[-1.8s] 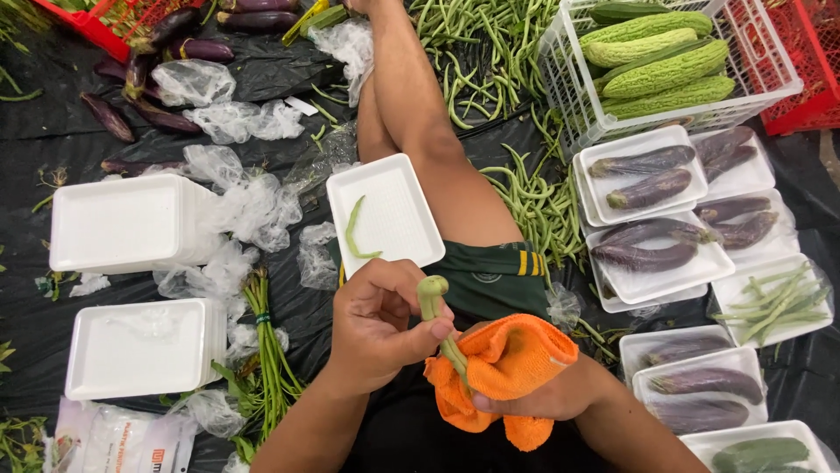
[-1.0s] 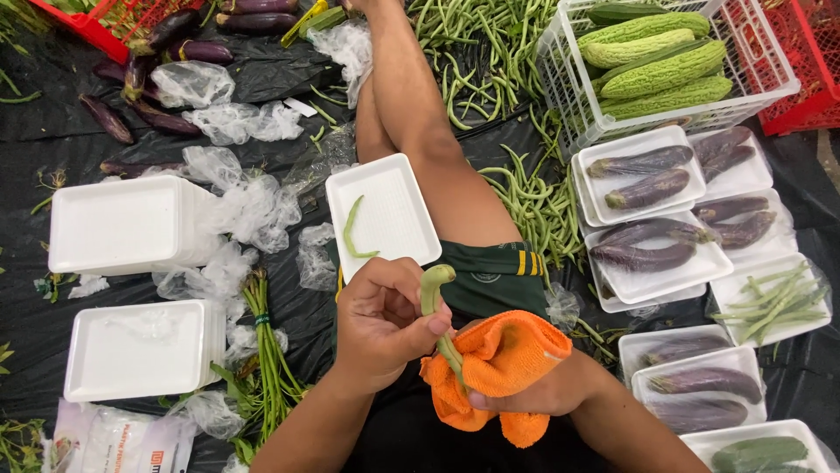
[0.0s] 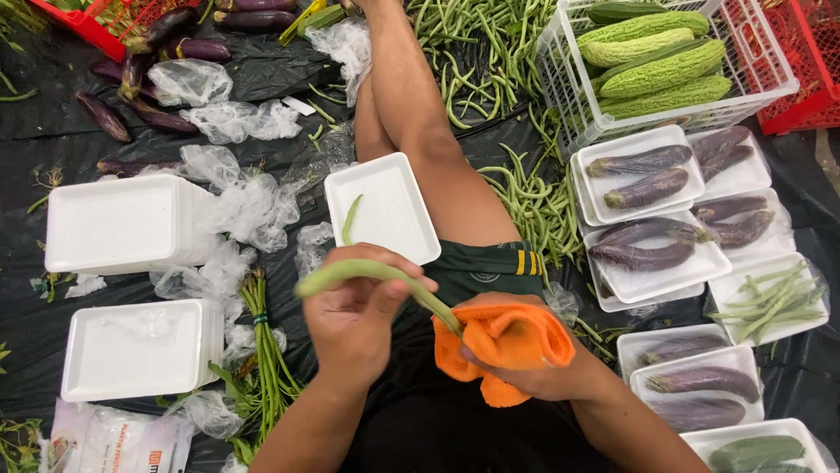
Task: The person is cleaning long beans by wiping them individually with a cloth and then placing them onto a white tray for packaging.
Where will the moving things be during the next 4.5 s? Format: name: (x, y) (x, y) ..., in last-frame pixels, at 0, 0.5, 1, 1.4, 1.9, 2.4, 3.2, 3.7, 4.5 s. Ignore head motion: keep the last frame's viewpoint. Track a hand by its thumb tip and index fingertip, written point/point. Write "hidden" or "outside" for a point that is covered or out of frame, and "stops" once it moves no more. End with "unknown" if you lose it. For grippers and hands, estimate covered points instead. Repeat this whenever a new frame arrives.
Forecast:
long green bean: (394, 275) (287, 244) (414, 262) (396, 258) (391, 261) (386, 260) (380, 259) (380, 259) (372, 253)
orange cloth: (505, 344) (554, 292) (479, 321) (486, 340) (490, 338) (489, 337) (492, 335) stops
left hand: (402, 287)/(388, 263) (276, 246)/(260, 212) (421, 279)/(409, 256) (391, 268)/(389, 243) (428, 287)/(431, 263) (424, 286)/(428, 264) stops
right hand: (470, 357)/(457, 326) (531, 297)/(512, 276) (459, 340)/(439, 293) (462, 350)/(453, 307) (461, 354)/(461, 305) (463, 352)/(460, 307) (466, 348)/(462, 304) stops

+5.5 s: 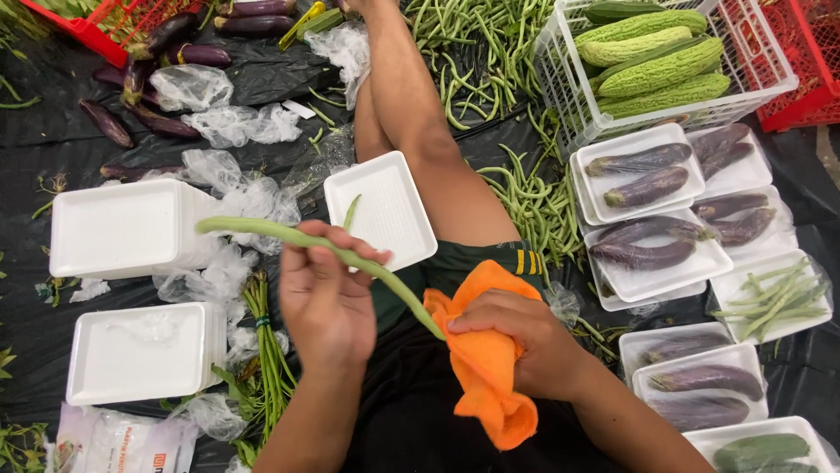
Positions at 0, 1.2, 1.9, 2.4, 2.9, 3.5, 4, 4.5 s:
long green bean: (344, 255) (342, 254) (311, 249) (325, 248) (327, 248) (328, 248) (330, 246) (354, 246)
orange cloth: (488, 352) (504, 333) (523, 320) (516, 320) (516, 320) (511, 321) (516, 319) (507, 318)
left hand: (320, 251)/(322, 229) (320, 251)/(324, 231) (316, 254)/(315, 236) (336, 256)/(334, 238) (338, 257)/(336, 238) (339, 256)/(337, 238) (346, 257)/(343, 235) (383, 266)/(376, 243)
right hand: (467, 364)/(455, 331) (480, 341)/(470, 304) (494, 334)/(501, 289) (484, 337)/(487, 289) (485, 336)/(486, 290) (478, 337)/(479, 289) (485, 337)/(486, 288) (477, 342)/(479, 282)

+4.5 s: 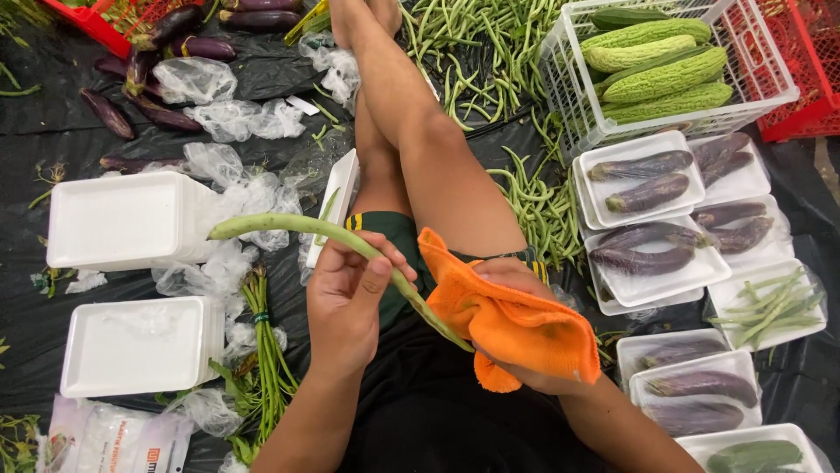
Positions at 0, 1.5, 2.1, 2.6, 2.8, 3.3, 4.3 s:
long green bean: (357, 244) (455, 294) (506, 247) (500, 246) (503, 246) (489, 266) (418, 299)
orange cloth: (509, 318) (484, 350) (501, 329) (496, 329) (498, 329) (522, 354) (501, 374)
white foam tray: (333, 206) (333, 206) (328, 193) (361, 190) (387, 220) (400, 218) (403, 225)
left hand: (385, 264)/(379, 241) (457, 300)/(444, 283) (316, 236)/(317, 240) (371, 245)/(366, 242) (446, 277)/(428, 249) (364, 257)/(355, 229) (430, 304)/(442, 257)
right hand: (478, 342)/(481, 283) (471, 378)/(447, 346) (494, 353)/(479, 312) (489, 356)/(473, 311) (491, 354)/(475, 312) (527, 387)/(492, 346) (498, 406)/(489, 377)

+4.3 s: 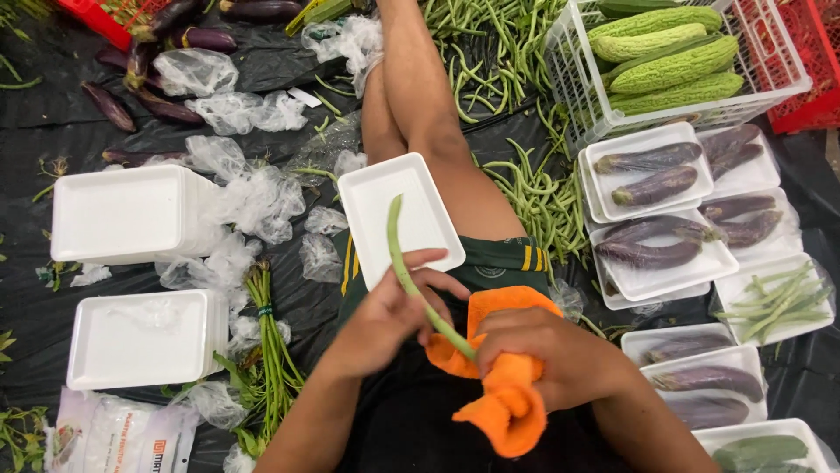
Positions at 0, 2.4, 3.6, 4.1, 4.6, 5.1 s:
long green bean: (417, 296) (442, 301) (436, 301) (435, 297) (437, 296) (475, 273)
orange cloth: (503, 372) (525, 366) (517, 367) (515, 364) (524, 373) (546, 365)
right hand: (499, 405)/(490, 376) (519, 401)/(527, 380) (517, 402)/(518, 380) (516, 401)/(517, 379) (518, 413)/(522, 391) (528, 399)/(539, 379)

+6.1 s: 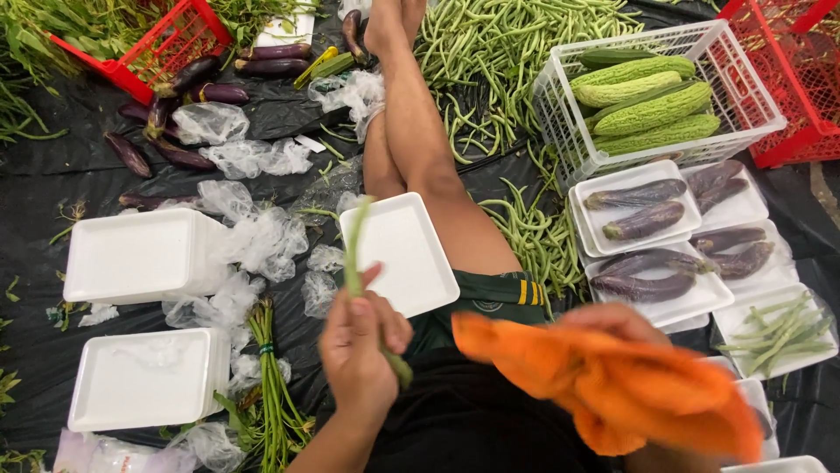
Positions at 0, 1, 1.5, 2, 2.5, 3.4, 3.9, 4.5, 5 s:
long green bean: (360, 300) (377, 298) (359, 310) (445, 302) (388, 287) (448, 291) (448, 259) (562, 274) (546, 305)
orange cloth: (610, 381) (472, 401) (547, 424) (481, 387) (486, 391) (489, 378) (496, 403) (538, 305) (588, 296)
left hand: (366, 300)/(388, 267) (357, 286)/(375, 252) (322, 280)/(347, 255) (435, 302)/(462, 290) (364, 273)/(378, 265) (435, 284)/(463, 276) (439, 272)/(465, 252) (501, 328)/(515, 288) (505, 349)/(522, 309)
right hand: (547, 354)/(614, 378) (457, 419)/(444, 389) (557, 439)/(526, 440) (462, 394)/(447, 374) (475, 402)/(476, 386) (477, 377)/(458, 346) (476, 372)/(464, 346) (524, 305)/(523, 287) (606, 266)/(601, 248)

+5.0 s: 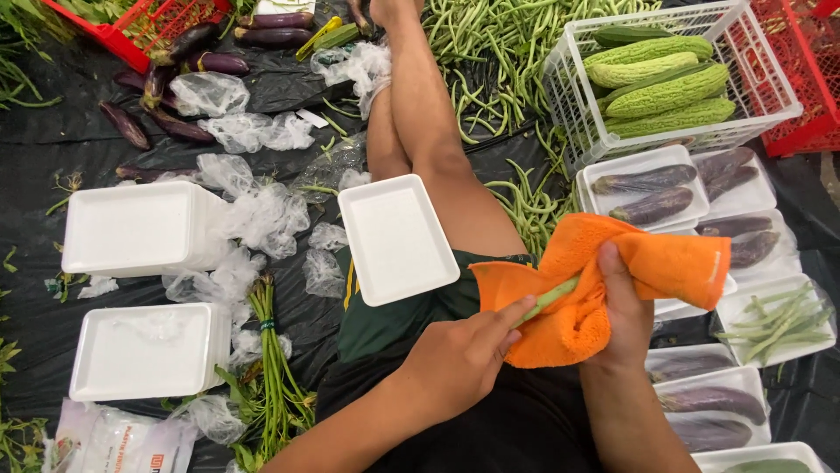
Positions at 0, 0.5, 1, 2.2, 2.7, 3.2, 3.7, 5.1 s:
long green bean: (554, 294) (419, 244) (362, 225) (371, 253) (368, 250) (359, 247) (363, 251) (381, 256)
orange cloth: (597, 286) (690, 278) (665, 281) (649, 289) (641, 288) (637, 289) (634, 287) (621, 280)
left hand: (511, 338)/(531, 298) (397, 283)/(408, 263) (362, 227)/(353, 218) (373, 258)/(382, 255) (375, 255)/(378, 257) (351, 235)/(325, 219) (372, 255)/(359, 230) (359, 257)/(353, 235)
right hand: (617, 256)/(613, 237) (755, 251)/(741, 229) (702, 255)/(689, 236) (678, 260)/(676, 242) (667, 260)/(662, 241) (660, 260)/(658, 240) (656, 259)/(651, 240) (640, 257)/(633, 241)

